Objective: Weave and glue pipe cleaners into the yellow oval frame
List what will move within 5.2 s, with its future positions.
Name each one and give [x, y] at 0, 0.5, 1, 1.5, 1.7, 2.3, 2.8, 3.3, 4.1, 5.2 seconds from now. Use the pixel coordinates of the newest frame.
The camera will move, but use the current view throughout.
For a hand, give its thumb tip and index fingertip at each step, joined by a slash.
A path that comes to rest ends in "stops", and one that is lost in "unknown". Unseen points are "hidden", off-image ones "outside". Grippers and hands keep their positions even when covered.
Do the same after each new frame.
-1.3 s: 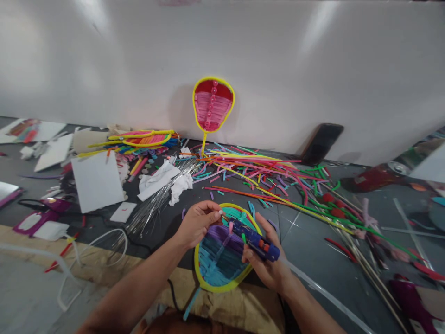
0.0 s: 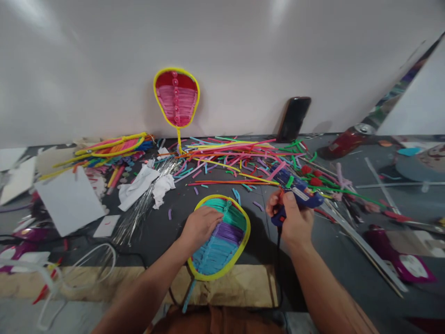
yellow oval frame woven with teal, purple and blue pipe cleaners: [219, 238] [219, 238] [219, 238] [219, 238] [219, 238] [219, 238] [213, 210] [220, 216] [222, 221] [224, 223]
blue hot glue gun: [298, 191] [296, 191] [294, 191] [295, 190] [295, 192] [293, 196] [294, 201] stops
small pale bead: hidden hidden hidden [222, 218] [222, 218] [222, 218] [209, 191] [220, 196] hidden [227, 204]
left hand: [221, 219]/[226, 218] [219, 218]/[226, 217] [221, 219]/[226, 219] [209, 211]/[215, 203] [198, 207]/[199, 198] [201, 205]/[200, 202] [180, 192]/[179, 187] [202, 216]/[210, 208] [208, 215]/[215, 210] [211, 220]/[218, 211]
right hand: [285, 190]/[278, 198] [283, 191]/[274, 200] [280, 191]/[274, 198] [284, 188]/[278, 194] [285, 186]/[281, 185] [292, 202]/[302, 182] [236, 205]/[234, 188] [240, 203]/[242, 186] [225, 218]/[219, 201] [232, 211]/[226, 193]

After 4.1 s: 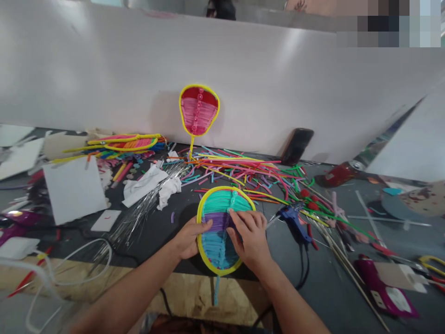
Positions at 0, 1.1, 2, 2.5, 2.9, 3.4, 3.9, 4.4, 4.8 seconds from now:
yellow oval frame woven with teal, purple and blue pipe cleaners: [224, 230] [225, 232] [209, 216] [209, 211] [220, 225] [225, 232] [227, 237] [213, 217] [214, 206]
small pale bead: hidden [231, 214] [210, 193] [210, 192] [224, 206] [232, 214] [224, 204] [216, 196] [218, 187]
left hand: [215, 222]/[221, 217] [218, 227]/[225, 219] [197, 205]/[205, 205] [197, 204]/[203, 201] [210, 214]/[216, 214] [219, 224]/[225, 220] [222, 229]/[228, 224] [201, 205]/[210, 207] [197, 209]/[205, 205]
right hand: [231, 227]/[227, 209] [238, 221]/[235, 203] [263, 215]/[259, 210] [254, 217]/[250, 215] [248, 216]/[245, 217] [234, 221]/[242, 221] [238, 218]/[242, 222] [257, 210]/[256, 201] [239, 219]/[233, 213]

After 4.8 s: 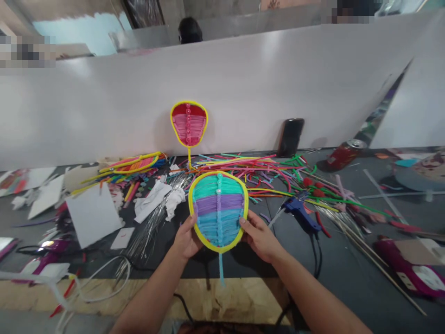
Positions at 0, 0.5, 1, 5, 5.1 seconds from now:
yellow oval frame woven with teal, purple and blue pipe cleaners: [218, 210] [228, 197] [228, 197] [220, 228] [220, 228]
small pale bead: [218, 191] [229, 184] [229, 185] [219, 210] [219, 210]
left hand: [200, 214]/[207, 210] [226, 227]/[229, 219] [227, 228]/[231, 221] [204, 239]/[202, 233] [204, 236]/[201, 227]
right hand: [240, 218]/[234, 213] [244, 213]/[241, 204] [244, 214]/[241, 206] outside outside

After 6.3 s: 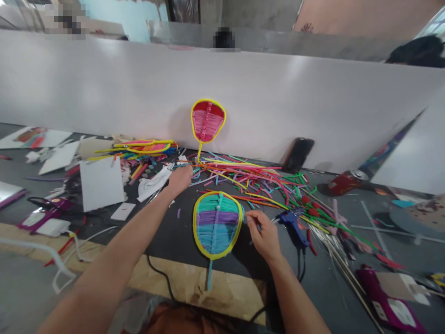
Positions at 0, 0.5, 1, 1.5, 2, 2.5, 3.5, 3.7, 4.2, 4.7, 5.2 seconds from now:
short teal pipe cleaner piece: hidden [196, 172] [201, 190] [200, 192] [200, 192] [200, 192] [195, 190] stops
left hand: [189, 173]/[191, 174] [195, 178]/[198, 171] [200, 195]/[200, 192] [198, 196]/[198, 194] [198, 196]/[198, 193] [198, 196]/[197, 193] [194, 194]/[194, 194] [195, 195]/[195, 194] [196, 195]/[198, 194] [196, 194]/[196, 191] [195, 193]/[196, 190]

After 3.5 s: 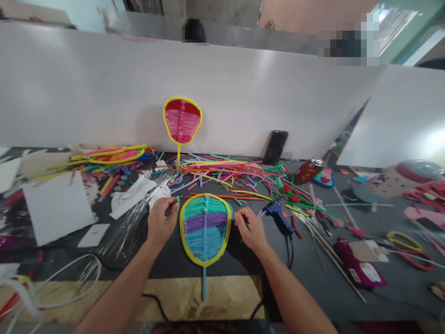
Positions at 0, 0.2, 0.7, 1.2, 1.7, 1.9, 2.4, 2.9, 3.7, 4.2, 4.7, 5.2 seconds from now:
yellow oval frame woven with teal, purple and blue pipe cleaners: [205, 228] [205, 228] [205, 228] [205, 228] [205, 228] [205, 228] [203, 226] [207, 225] [210, 227] [194, 222] [148, 218] [150, 216]
small pale bead: [206, 210] [206, 210] [206, 210] [206, 210] [206, 210] [206, 210] [204, 207] [208, 205] [213, 207] [190, 200] hidden hidden
short teal pipe cleaner piece: [177, 199] [178, 199] [181, 200] [180, 199] [178, 197] [178, 200] [179, 202] [178, 202] [170, 200] [165, 204] hidden hidden
left hand: [177, 203]/[177, 202] [178, 204]/[178, 202] [180, 204]/[182, 201] [180, 202]/[179, 199] [179, 201]/[179, 198] [178, 203]/[178, 201] [178, 206]/[179, 204] [182, 205]/[184, 202] [176, 199]/[177, 204] [180, 205]/[175, 203] [168, 211]/[170, 201] [170, 209]/[171, 199]
right hand: [236, 214]/[236, 220] [237, 213]/[236, 219] [235, 214]/[231, 214] [236, 213]/[231, 212] [233, 215]/[230, 210] [232, 217]/[228, 210] [227, 220]/[228, 206] [229, 217]/[228, 209] [232, 219]/[231, 210] [239, 212]/[237, 205] [240, 216]/[237, 208] [218, 207]/[217, 207]

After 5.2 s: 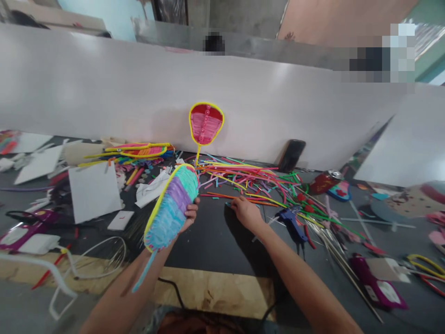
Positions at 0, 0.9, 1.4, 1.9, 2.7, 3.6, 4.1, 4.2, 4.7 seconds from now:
yellow oval frame woven with teal, purple and blue pipe cleaners: [172, 207] [179, 210] [210, 220] [215, 220] [224, 220] stops
small pale bead: hidden hidden [208, 198] [215, 201] [224, 206] stops
short teal pipe cleaner piece: hidden hidden [188, 196] hidden hidden [238, 226] [203, 203] [197, 200] [194, 200]
left hand: [189, 203]/[191, 194] [190, 201]/[195, 195] [201, 198]/[192, 199] unknown
right hand: [233, 207]/[231, 207] [246, 193]/[243, 190] [256, 194]/[253, 193] [274, 205]/[271, 214] [240, 238]/[237, 244] [250, 226]/[248, 231] [252, 217]/[246, 216] [251, 214]/[244, 209] [237, 208]/[225, 201]

